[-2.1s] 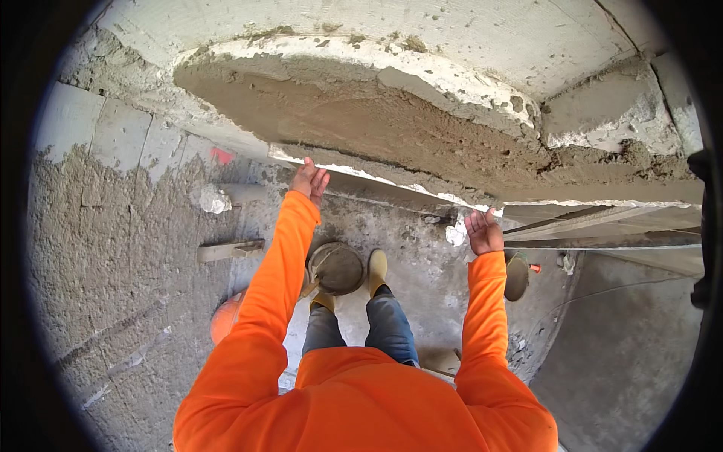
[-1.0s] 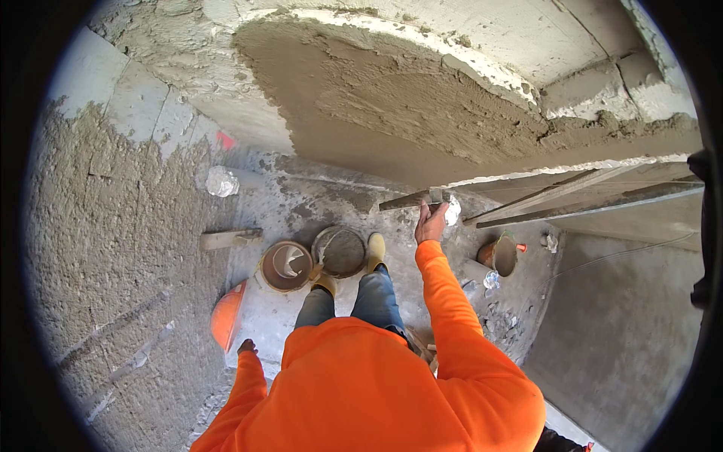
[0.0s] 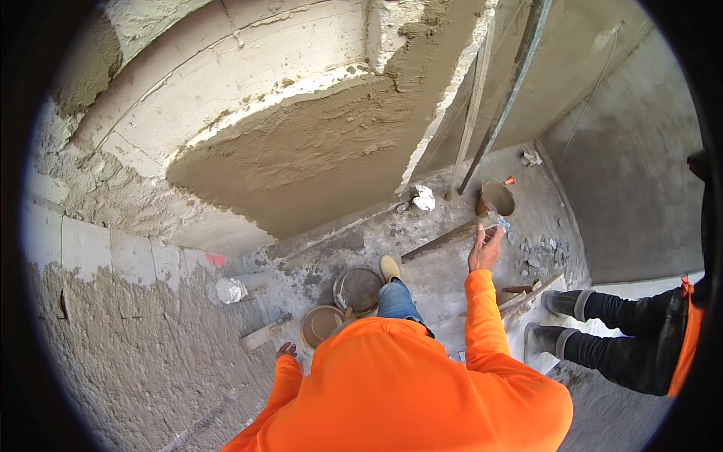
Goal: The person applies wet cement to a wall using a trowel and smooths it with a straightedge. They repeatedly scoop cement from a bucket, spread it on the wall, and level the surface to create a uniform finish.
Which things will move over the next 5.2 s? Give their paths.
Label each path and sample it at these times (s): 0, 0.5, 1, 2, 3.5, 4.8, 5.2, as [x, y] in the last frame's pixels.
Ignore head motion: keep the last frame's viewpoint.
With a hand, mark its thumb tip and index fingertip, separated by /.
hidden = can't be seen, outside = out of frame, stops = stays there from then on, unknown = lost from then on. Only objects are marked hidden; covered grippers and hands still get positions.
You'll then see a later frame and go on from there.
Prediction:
long cement-stained straightedge: [446, 238] [406, 231] [416, 232] [336, 199] [342, 200] [332, 197] [331, 194]
left hand: [295, 343]/[290, 341] [302, 340]/[298, 334] [336, 380]/[329, 375] [263, 229]/[267, 230] [271, 227]/[274, 230] [259, 227]/[264, 230] [265, 222]/[268, 224]
right hand: [482, 228]/[491, 228] [470, 216]/[473, 217] [483, 198]/[486, 201] [406, 172]/[400, 178] [404, 173]/[398, 178] [401, 165]/[397, 170] [406, 161]/[402, 167]

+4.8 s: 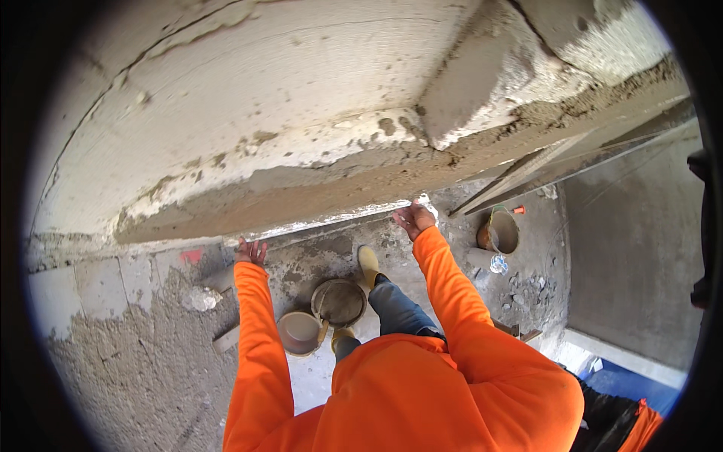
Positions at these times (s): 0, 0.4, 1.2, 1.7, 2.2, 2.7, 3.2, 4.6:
long cement-stained straightedge: [325, 220] [324, 220] [322, 216] [316, 220] [329, 263] [358, 251] [344, 224] [325, 206]
left hand: [238, 239]/[243, 238] [244, 237]/[248, 236] [231, 237]/[235, 235] [207, 250]/[213, 242] [268, 343]/[271, 338] [281, 294]/[288, 292] [267, 239]/[270, 240] [232, 230]/[232, 232]
right hand: [414, 199]/[407, 203] [422, 197]/[415, 202] [430, 193]/[422, 196] [464, 198]/[453, 199] [346, 251]/[359, 246] [440, 230]/[441, 230] [431, 206]/[425, 207] [445, 185]/[435, 190]

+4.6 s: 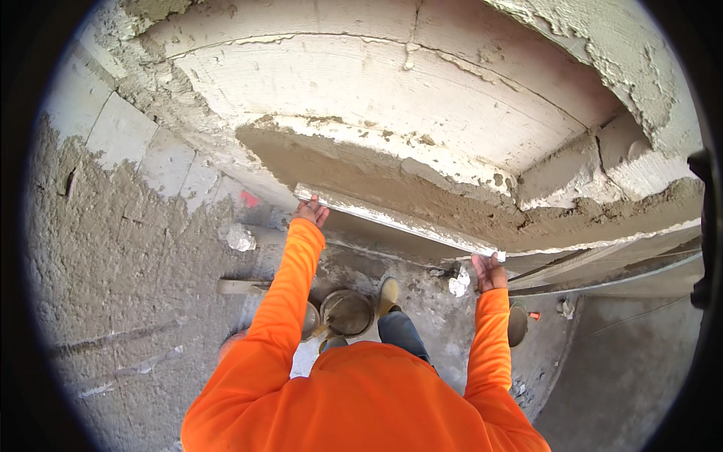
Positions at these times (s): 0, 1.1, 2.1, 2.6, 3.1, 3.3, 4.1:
long cement-stained straightedge: [400, 221] [448, 222] [424, 271] [411, 219] [411, 211] [408, 203] [424, 203]
left hand: [314, 196]/[310, 198] [342, 196]/[333, 195] [314, 268]/[318, 274] [308, 189]/[314, 192] [313, 181]/[309, 187] [299, 172]/[298, 177] [289, 162]/[294, 166]
right hand: [496, 254]/[486, 254] [561, 265]/[551, 262] [490, 278]/[491, 282] [501, 252]/[495, 250] [517, 249]/[508, 248] [521, 247]/[513, 244] [540, 246]/[532, 242]

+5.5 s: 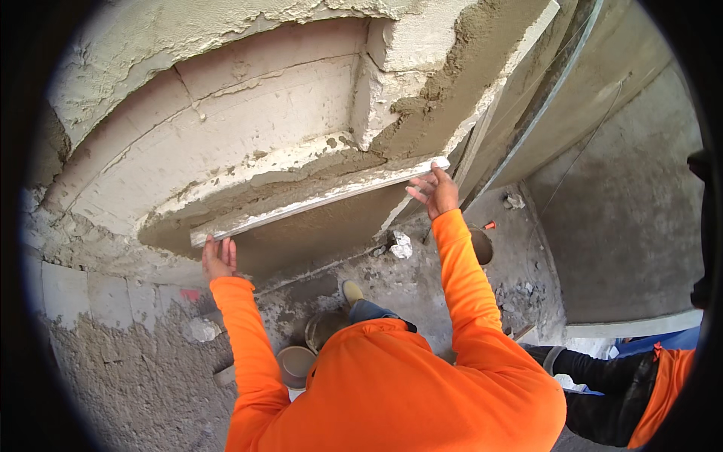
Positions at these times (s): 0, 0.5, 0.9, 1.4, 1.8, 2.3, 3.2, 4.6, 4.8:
long cement-stained straightedge: [321, 195] [297, 215] [310, 199] [326, 174] [376, 208] [326, 255] [310, 244] [309, 233] [307, 222]
left hand: [205, 242]/[208, 239] [201, 249]/[204, 248] [208, 232]/[210, 238] [223, 211]/[221, 219] [270, 310]/[268, 307] [282, 360]/[280, 358] [229, 267]/[234, 268] [227, 261]/[231, 261] [217, 252]/[222, 252]
right hand: [432, 168]/[425, 171] [396, 189]/[390, 191] [431, 164]/[426, 168] [472, 144]/[464, 149] [478, 168]/[479, 163] [343, 248]/[351, 238] [396, 216]/[391, 221] [391, 208]/[387, 212] [400, 198]/[396, 198]

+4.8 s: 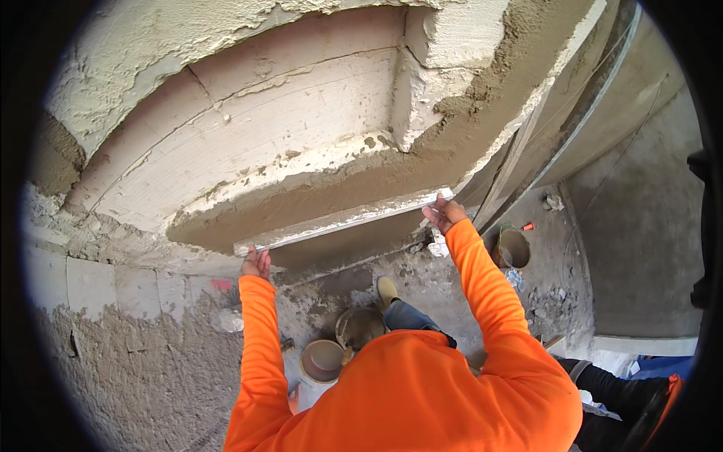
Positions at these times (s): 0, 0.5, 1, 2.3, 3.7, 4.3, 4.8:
long cement-stained straightedge: [343, 220] [338, 212] [270, 345] [268, 391] [239, 402] [270, 432] [293, 431]
pointed trowel with wooden handle: [348, 351] [348, 351] [348, 351] [356, 341] [376, 310] [364, 232] [347, 227]
left hand: [250, 247]/[254, 247] [211, 263]/[219, 257] [201, 365]/[200, 365] [244, 426]/[235, 428] [231, 427]/[223, 426] [264, 449]/outside outside
right hand: [441, 198]/[436, 197] [473, 181]/[464, 178] [392, 308]/[388, 314] [346, 352]/[349, 357] [387, 291]/[394, 294] [394, 242]/[398, 228] [373, 234]/[382, 218]

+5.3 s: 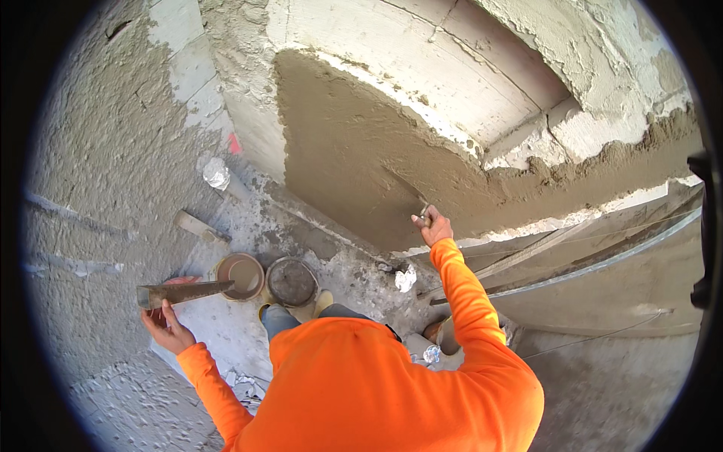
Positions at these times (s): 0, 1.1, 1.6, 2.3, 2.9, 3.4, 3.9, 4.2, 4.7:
long cement-stained straightedge: [183, 292] [191, 302] [189, 267] [320, 204] [349, 207] [356, 202] [364, 195] [369, 188] [384, 162]
pointed trowel with wooden handle: [410, 192] [393, 213] [421, 218] [402, 264] [418, 265] [429, 264] [440, 263] [450, 261] [474, 253]
left hand: [162, 304]/[147, 299] [163, 315]/[146, 309] [142, 269]/[129, 264] [252, 159]/[248, 165] [289, 166]/[287, 173] [291, 160]/[290, 164] [292, 150]/[291, 152] [293, 140]/[292, 142] [297, 104]/[296, 109]
right hand: [415, 218]/[428, 220] [397, 235]/[407, 232] [410, 249]/[421, 253] [400, 248]/[392, 251] [414, 246]/[409, 246] [423, 244]/[418, 244] [437, 241]/[429, 241] [446, 237]/[436, 240] [470, 230]/[463, 232]

